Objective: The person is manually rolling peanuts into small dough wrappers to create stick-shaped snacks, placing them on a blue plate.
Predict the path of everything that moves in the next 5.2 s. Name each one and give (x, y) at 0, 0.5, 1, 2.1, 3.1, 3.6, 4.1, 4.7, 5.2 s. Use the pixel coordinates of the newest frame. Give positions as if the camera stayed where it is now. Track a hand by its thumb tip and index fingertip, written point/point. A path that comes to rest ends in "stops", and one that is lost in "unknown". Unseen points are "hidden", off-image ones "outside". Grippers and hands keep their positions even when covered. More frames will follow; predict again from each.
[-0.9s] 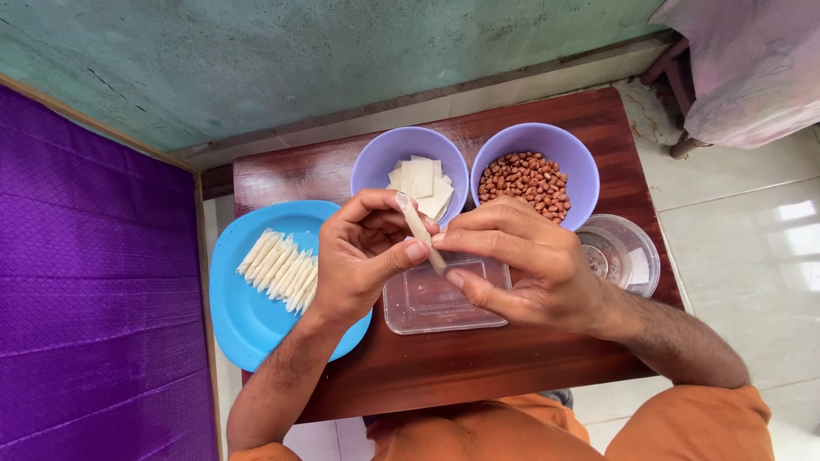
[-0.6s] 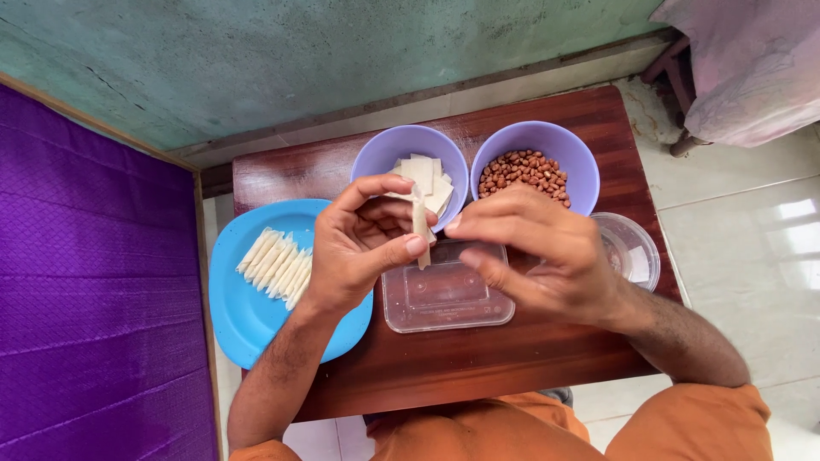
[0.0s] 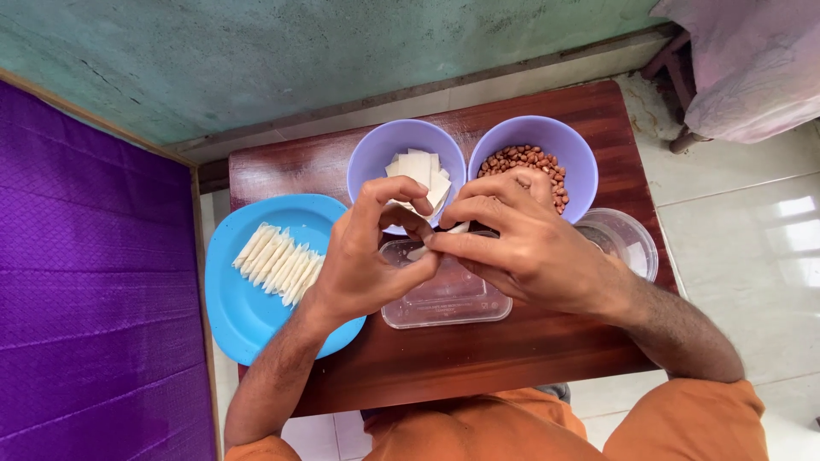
rolled dough stick: (437, 241) (408, 251) (312, 315) (323, 317) (320, 317) (332, 309) stops
left hand: (430, 249)/(418, 193) (405, 261)/(396, 229) (308, 314)/(284, 299) (311, 331)/(310, 332) (294, 322)/(287, 317) (306, 320)/(291, 308) (253, 305)/(237, 291) (248, 295)/(245, 291) (262, 286)/(251, 273)
right hand: (456, 261)/(432, 243) (427, 256)/(409, 242) (327, 305)/(330, 301) (332, 306)/(332, 308) (329, 302)/(329, 300) (325, 301)/(303, 293) (289, 280)/(271, 275) (273, 270)/(272, 267) (292, 224)/(274, 219)

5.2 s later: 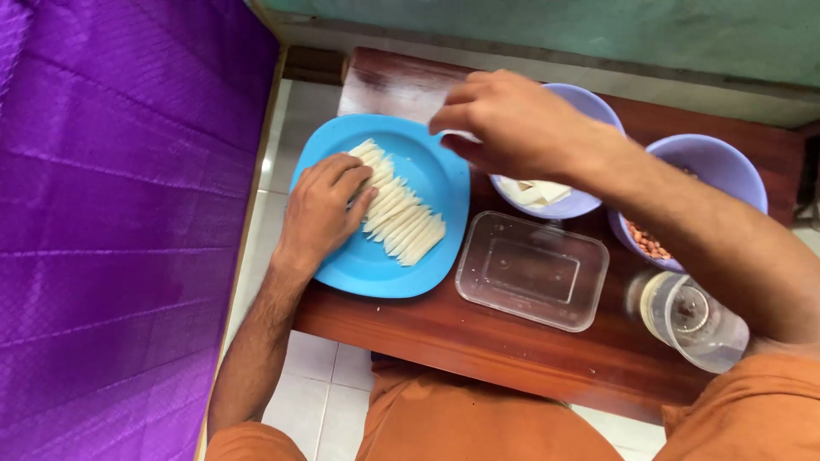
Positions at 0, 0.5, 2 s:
flat square dough wrapper: (546, 152) (546, 152) (604, 161)
left hand: (371, 192)/(368, 174) (495, 155)/(501, 144) (596, 167)/(628, 121)
right hand: (456, 143)/(440, 129) (571, 167)/(542, 144) (597, 184)/(578, 146)

